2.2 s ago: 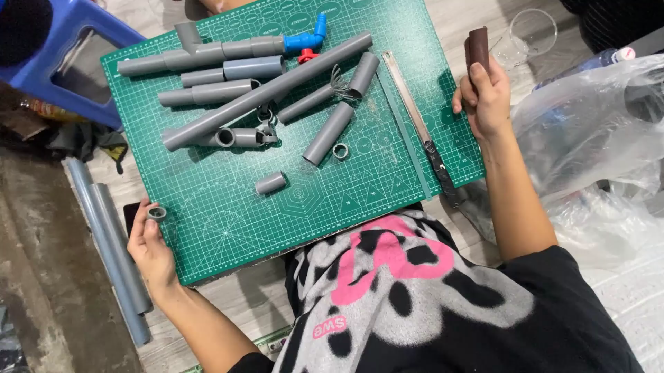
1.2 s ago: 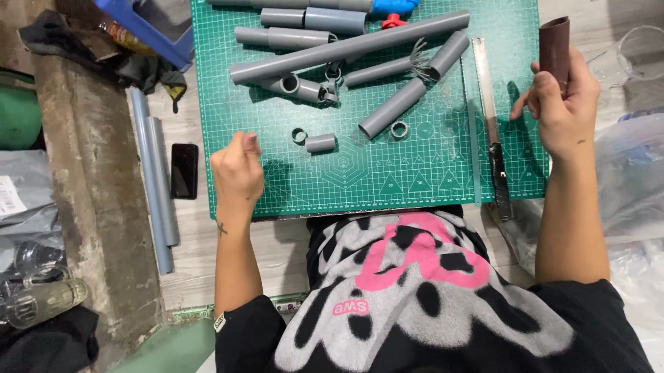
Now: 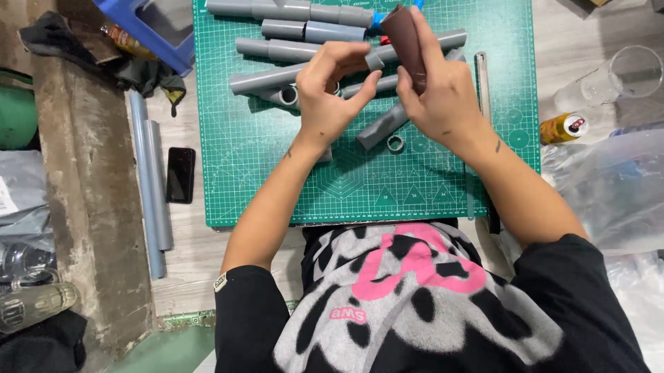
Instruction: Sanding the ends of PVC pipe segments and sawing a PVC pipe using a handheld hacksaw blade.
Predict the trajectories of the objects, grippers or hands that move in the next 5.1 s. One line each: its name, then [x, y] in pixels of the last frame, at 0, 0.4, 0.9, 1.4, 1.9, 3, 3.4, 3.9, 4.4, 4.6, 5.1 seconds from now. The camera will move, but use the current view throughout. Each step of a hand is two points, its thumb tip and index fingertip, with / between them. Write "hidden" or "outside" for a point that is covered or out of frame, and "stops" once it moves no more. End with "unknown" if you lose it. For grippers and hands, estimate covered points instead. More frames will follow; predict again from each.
small gray PVC ring: [373, 60] [369, 59] [378, 73] [371, 66] [369, 65] [376, 71] [390, 86] [375, 66] [370, 62] [376, 74] [377, 74]
brown sandpaper sheet: [406, 44] [391, 64] [388, 64] [387, 67] [385, 65] [390, 73] [396, 63] [390, 74] stops
left hand: [376, 75]/[369, 48] [372, 72]/[365, 53] [377, 85]/[375, 68] [370, 75]/[371, 58] [369, 77]/[369, 58] [376, 83]/[376, 67] [385, 97]/[388, 79] [375, 80]/[375, 59] [370, 76]/[367, 53] [376, 87]/[376, 66] [377, 83]/[374, 66]
right hand: [405, 71]/[416, 10] [396, 87]/[399, 32] [393, 86]/[397, 32] [393, 89]/[398, 38] [395, 92]/[399, 38] [398, 99]/[404, 45] [402, 92]/[408, 37] [396, 93]/[402, 43] [391, 93]/[404, 43] stops

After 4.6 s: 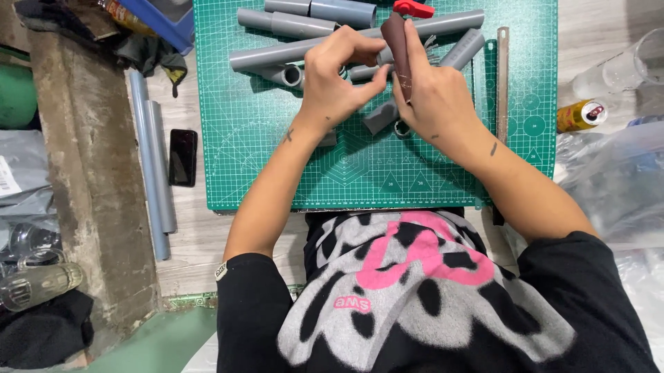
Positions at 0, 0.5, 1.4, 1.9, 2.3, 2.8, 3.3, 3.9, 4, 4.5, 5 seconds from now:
small gray PVC ring: [385, 56] [386, 56] [382, 49] [390, 64] [392, 64] [374, 40] [376, 43] [386, 51] [385, 51] [386, 52] [389, 55]
brown sandpaper sheet: [397, 53] [398, 52] [397, 51] [400, 52] [401, 49] [409, 44] [405, 56] [412, 49] stops
left hand: [384, 70]/[384, 47] [385, 67]/[383, 48] [382, 64]/[379, 44] [386, 75]/[386, 56] [389, 78]/[389, 58] [372, 55]/[370, 26] [372, 58]/[373, 20] [385, 66]/[389, 36] [385, 65]/[388, 37] [384, 65]/[388, 34] [386, 68]/[392, 41]
right hand: [398, 77]/[415, 20] [398, 77]/[415, 19] [398, 77]/[413, 20] [399, 80]/[413, 19] [399, 75]/[415, 15] [407, 66]/[421, 29] [399, 71]/[400, 37] [407, 58]/[407, 36] [408, 58]/[408, 33] [409, 60]/[403, 35] [413, 59]/[407, 31]

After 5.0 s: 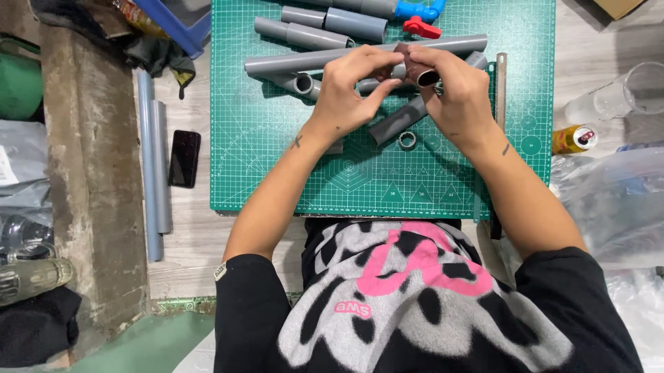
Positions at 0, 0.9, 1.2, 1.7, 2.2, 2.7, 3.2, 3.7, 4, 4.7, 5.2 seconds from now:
small gray PVC ring: [398, 70] [393, 67] [399, 75] [402, 69] [405, 78] [402, 81] [399, 79] [384, 62] [374, 50] [341, 50] [375, 54]
brown sandpaper sheet: [418, 68] [418, 73] [419, 70] [423, 74] [420, 74] [422, 77] [415, 75] [418, 67] [422, 63] [411, 101] [418, 61]
left hand: [394, 83]/[402, 58] [393, 74]/[402, 52] [398, 79]/[408, 59] [395, 83]/[407, 56] [399, 91]/[411, 65] [397, 94]/[406, 69] [396, 92]/[405, 68] [383, 74]/[387, 48] [376, 64]/[377, 35] [342, 61]/[351, 35] [382, 74]/[370, 38]
right hand: [421, 76]/[417, 49] [413, 71]/[412, 58] [415, 70]/[412, 54] [421, 88]/[419, 55] [416, 88]/[419, 55] [415, 87]/[414, 56] [413, 83]/[409, 58] [411, 80]/[417, 59] [401, 78]/[429, 51] [397, 134]/[421, 89] [402, 84]/[424, 43]

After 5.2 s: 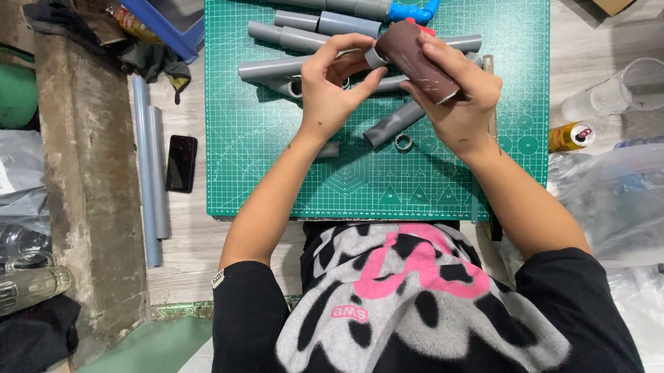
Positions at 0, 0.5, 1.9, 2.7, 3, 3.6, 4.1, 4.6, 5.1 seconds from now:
small gray PVC ring: [375, 57] [378, 56] [369, 62] [374, 57] [373, 61] [355, 69] [346, 78] stops
brown sandpaper sheet: [418, 63] [420, 67] [419, 59] [422, 48] [416, 49] [398, 59] [391, 67] [390, 65] [385, 69]
left hand: [382, 76]/[370, 41] [384, 76]/[375, 45] [370, 78]/[376, 48] [378, 72]/[381, 40] [387, 74]/[382, 46] [369, 86]/[375, 29] [381, 70]/[376, 45] [387, 77]/[381, 42] [383, 67]/[379, 48]
right hand: [403, 87]/[424, 46] [400, 86]/[427, 55] [402, 89]/[426, 46] [432, 72]/[437, 34] [418, 80]/[441, 28] [398, 97]/[411, 51] [392, 107]/[402, 49] [400, 91]/[397, 58] [397, 91]/[390, 65]

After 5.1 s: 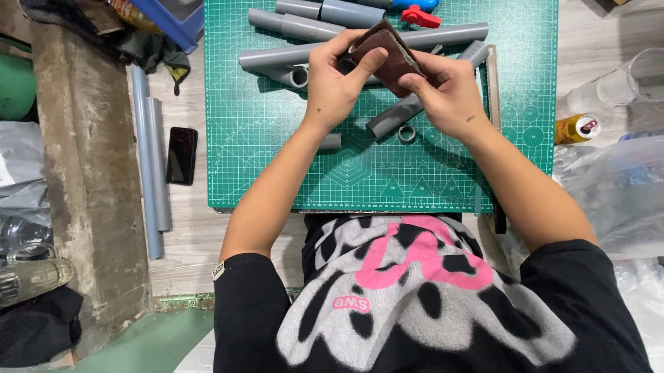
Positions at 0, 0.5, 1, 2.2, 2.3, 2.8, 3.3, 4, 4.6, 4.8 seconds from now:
small gray PVC ring: [345, 65] [350, 70] [355, 64] [352, 66] [352, 66] [348, 65] [352, 66] [359, 74] hidden hidden
brown sandpaper sheet: [388, 58] [396, 67] [407, 56] [418, 58] [420, 55] [412, 60] [411, 64] [409, 78] [404, 86] [402, 88]
left hand: [386, 56]/[381, 36] [392, 63]/[389, 61] [382, 64]/[390, 21] [375, 47]/[384, 58] [389, 58]/[386, 39] [385, 57]/[374, 62] [389, 64]/[385, 52] [395, 69]/[391, 69] [392, 66]/[390, 78] [394, 66]/[390, 78]
right hand: [400, 82]/[393, 54] [397, 91]/[391, 75] [405, 78]/[395, 74] [410, 73]/[407, 36] [418, 64]/[411, 37] [423, 70]/[410, 37] [430, 53]/[415, 54] [416, 68]/[410, 69] [427, 68]/[410, 84] [425, 66]/[435, 97]

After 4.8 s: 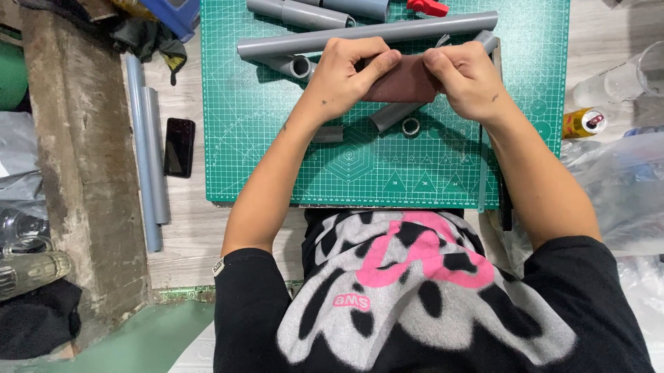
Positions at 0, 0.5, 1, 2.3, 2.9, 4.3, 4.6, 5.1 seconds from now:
small gray PVC ring: hidden hidden hidden [393, 35] [403, 46] [405, 63] [389, 40] [387, 36]
brown sandpaper sheet: [405, 79] [407, 70] [411, 75] [444, 32] [417, 45] [397, 40] [421, 33] [405, 53]
left hand: [397, 56]/[392, 68] [383, 46]/[386, 52] [404, 66]/[385, 72] [396, 56]/[387, 31] [404, 63]/[403, 39] [405, 75]/[405, 57] [392, 62]/[377, 39] [388, 56]/[378, 38]
right hand: [428, 56]/[438, 88] [427, 67]/[413, 57] [405, 74]/[394, 60] [440, 37]/outside [418, 71]/[416, 6] [411, 81]/[398, 15] [427, 62]/outside [413, 80]/[408, 15]

